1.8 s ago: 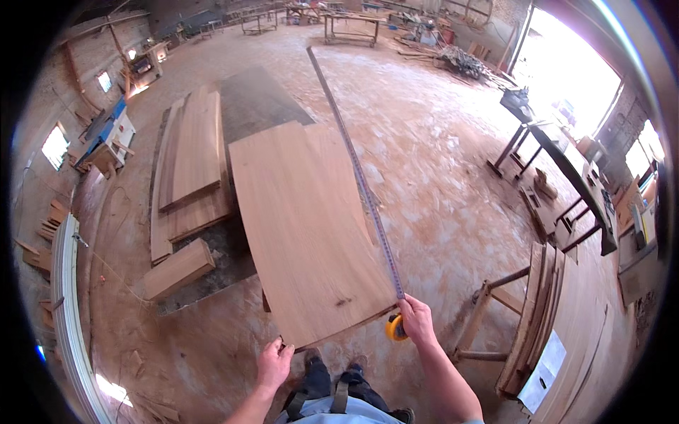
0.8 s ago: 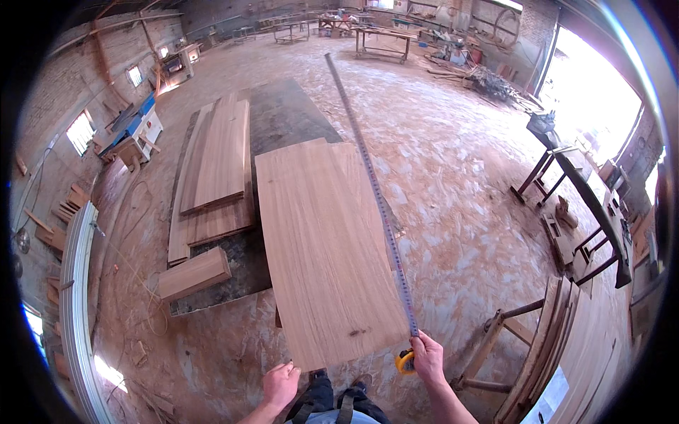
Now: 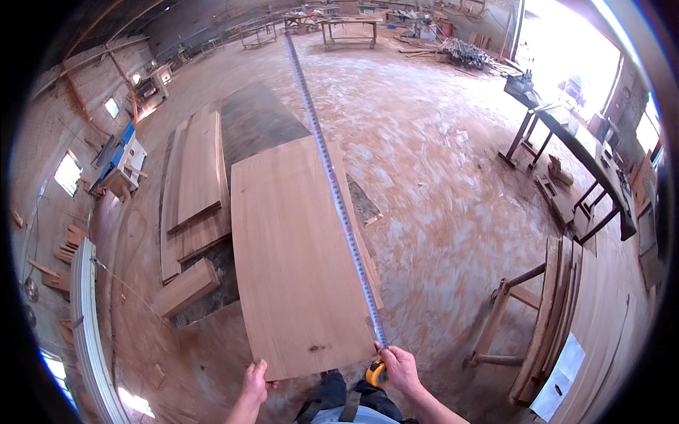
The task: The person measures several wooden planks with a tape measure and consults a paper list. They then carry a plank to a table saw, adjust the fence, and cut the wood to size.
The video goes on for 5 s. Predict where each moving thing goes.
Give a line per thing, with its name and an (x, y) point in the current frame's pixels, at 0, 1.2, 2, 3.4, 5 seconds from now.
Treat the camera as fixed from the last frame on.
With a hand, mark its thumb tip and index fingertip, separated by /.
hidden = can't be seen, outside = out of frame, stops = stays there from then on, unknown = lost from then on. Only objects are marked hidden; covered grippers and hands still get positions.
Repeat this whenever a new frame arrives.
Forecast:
yellow tape measure: (377, 373) (365, 391) (379, 380) (364, 398) (359, 384)
wide plank with a dark knot: (299, 265) (286, 262) (257, 279) (270, 291) (287, 250)
left hand: (262, 359)/(270, 360) (244, 359)/(247, 359) (238, 382)/(242, 380) (233, 374)/(237, 369) (238, 341)/(240, 346)
right hand: (384, 351)/(377, 352) (367, 368)/(359, 371) (380, 356)/(374, 363) (367, 373)/(362, 381) (367, 360)/(362, 354)

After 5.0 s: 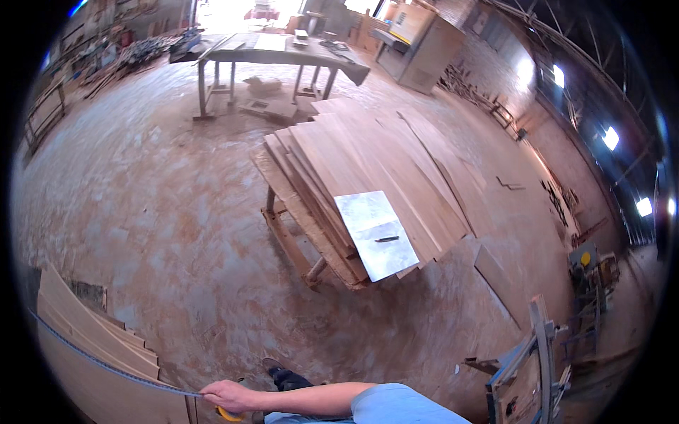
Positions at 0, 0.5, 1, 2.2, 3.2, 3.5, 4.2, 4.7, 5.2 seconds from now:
yellow tape measure: (230, 412) (289, 403) (334, 372) (390, 319) (427, 290) stops
wide plank with a dark knot: (90, 387) (92, 371) (94, 377) (105, 345) (168, 360) stops
left hand: outside outside outside (167, 395)/(142, 387) (257, 368)/(232, 353) (289, 351)/(265, 334) (303, 368)/(281, 358) (304, 374)/(281, 365) (304, 379)/(282, 374)
right hand: (205, 395)/(201, 394) (271, 384)/(270, 388) (317, 358)/(312, 361) (375, 306)/(371, 310) (412, 281)/(408, 286) unknown

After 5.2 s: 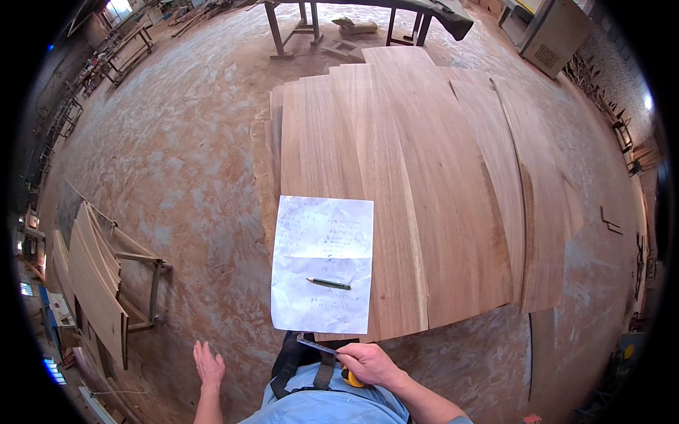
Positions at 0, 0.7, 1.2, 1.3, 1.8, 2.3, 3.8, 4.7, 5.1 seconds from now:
yellow tape measure: (356, 377) (354, 378) (354, 379) (355, 379) (355, 380) (356, 380) (367, 384) (358, 382) (330, 388)
left hand: (218, 358)/(204, 343) (232, 362)/(225, 352) unknown

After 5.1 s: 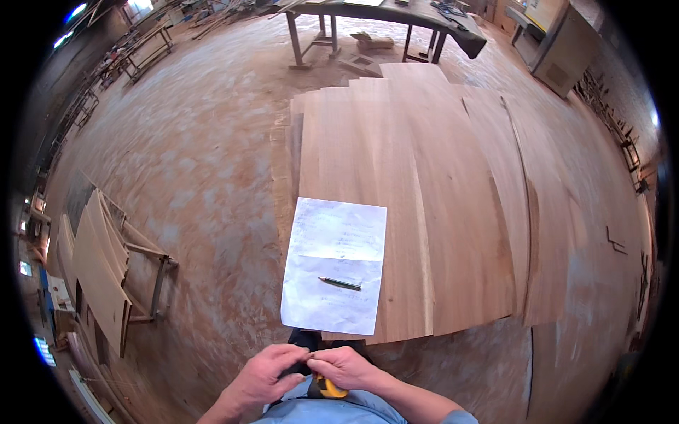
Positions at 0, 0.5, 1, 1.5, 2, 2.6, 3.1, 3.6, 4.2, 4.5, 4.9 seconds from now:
yellow tape measure: (331, 387) (276, 396) (210, 386) (226, 367) (190, 345) (154, 312) (160, 334) (168, 341) (166, 339) (153, 321) (150, 320)
left hand: (298, 375)/(299, 352) (237, 371)/(238, 364) (80, 326)/(78, 325) (125, 347)/(130, 352) (138, 354)/(123, 344) (135, 357)/(124, 350) (129, 359)/(125, 355) (125, 357)/(124, 355) (124, 347)/(128, 342) (123, 345)/(126, 340) (128, 347)/(132, 342)
right hand: (310, 362)/(304, 362) (261, 372)/(264, 378) (256, 388)/(263, 392) (222, 364)/(227, 374) (178, 326)/(187, 331) (143, 294)/(151, 299) (149, 313)/(157, 320) (157, 321)/(167, 326) (159, 319)/(163, 323) (147, 302)/(147, 301) (142, 300)/(147, 305)

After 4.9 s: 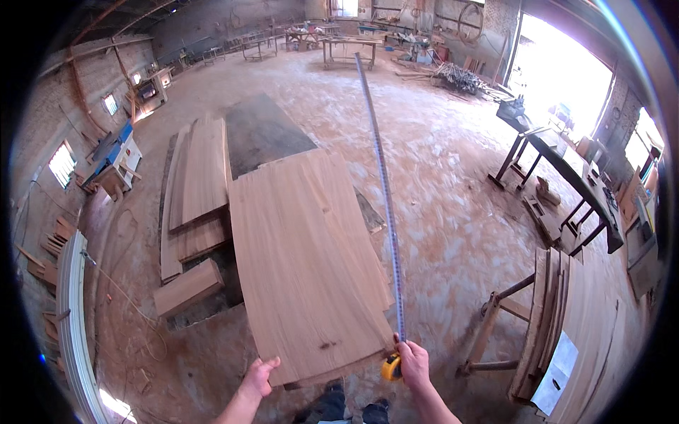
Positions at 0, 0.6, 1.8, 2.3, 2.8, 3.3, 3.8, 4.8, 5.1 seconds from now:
yellow tape measure: (392, 367) (390, 365) outside outside outside outside outside outside outside
wide plank with a dark knot: (302, 267) (331, 267) (371, 270) stops
handwritten paper list: (555, 373) (555, 373) (555, 373) (555, 373) (555, 373) (554, 374) (542, 352) (545, 357) (550, 369)
dark green pencil: (556, 385) (556, 385) (556, 385) (554, 386) (553, 379) (534, 381) (522, 370) (525, 373) (527, 384)
left hand: (277, 359)/(279, 351) (269, 352)/(274, 350) (504, 391)/(496, 384) (542, 388)/(547, 382) (543, 379)/(540, 379) (530, 385)/(522, 388) (517, 361)/(515, 363) (521, 364)/(519, 365) (527, 376)/(521, 379)
right hand: (399, 342)/(393, 348) (405, 345)/(401, 337) outside outside outside outside outside outside outside

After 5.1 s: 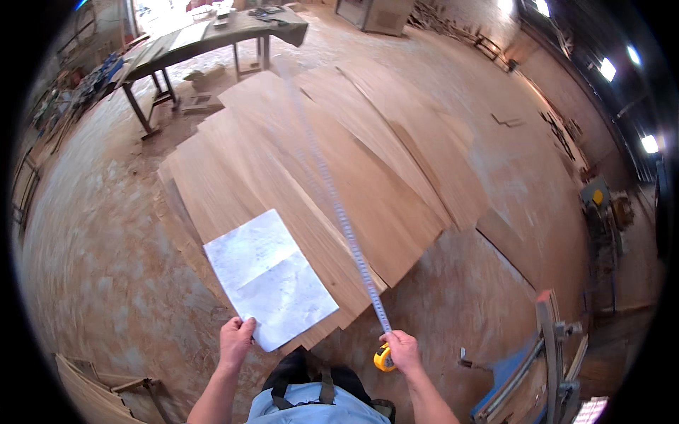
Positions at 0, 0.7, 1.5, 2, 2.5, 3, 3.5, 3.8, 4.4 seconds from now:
yellow tape measure: (384, 358) (387, 323) (387, 313) (405, 341) (423, 325) (460, 290) (467, 242) (471, 237) (511, 209)
handwritten paper list: (269, 279) (261, 284) (257, 285) (244, 284) (253, 280) (270, 275) (282, 268) stops
dark green pencil: (250, 340) hidden hidden (232, 338) (231, 331) (237, 289) (391, 260) (409, 263) (403, 280)
plank with a pale edge stripe: (297, 223) (286, 214) (296, 224) (286, 224) (283, 215) (305, 191) stops
reddish plank with a brown bark edge: (422, 146) (422, 146) (422, 146) (422, 146) (422, 146) (422, 146) (422, 146) (433, 155) (449, 145)
left hand: (252, 320)/(254, 325) (263, 334)/(263, 337) (257, 336)/(258, 336) (243, 332)/(235, 332) (241, 324)/(232, 328) (246, 299)/(242, 290) (389, 267)/(387, 259) (410, 269)/(405, 267) (407, 281)/(406, 285)
right hand: (387, 336)/(383, 339) (386, 299)/(381, 303) (388, 291)/(379, 287) (402, 320)/(394, 324) (426, 304)/(418, 308) (469, 270)/(463, 275) (472, 228)/(470, 231) (475, 222)/(473, 225) (513, 196)/(510, 199)

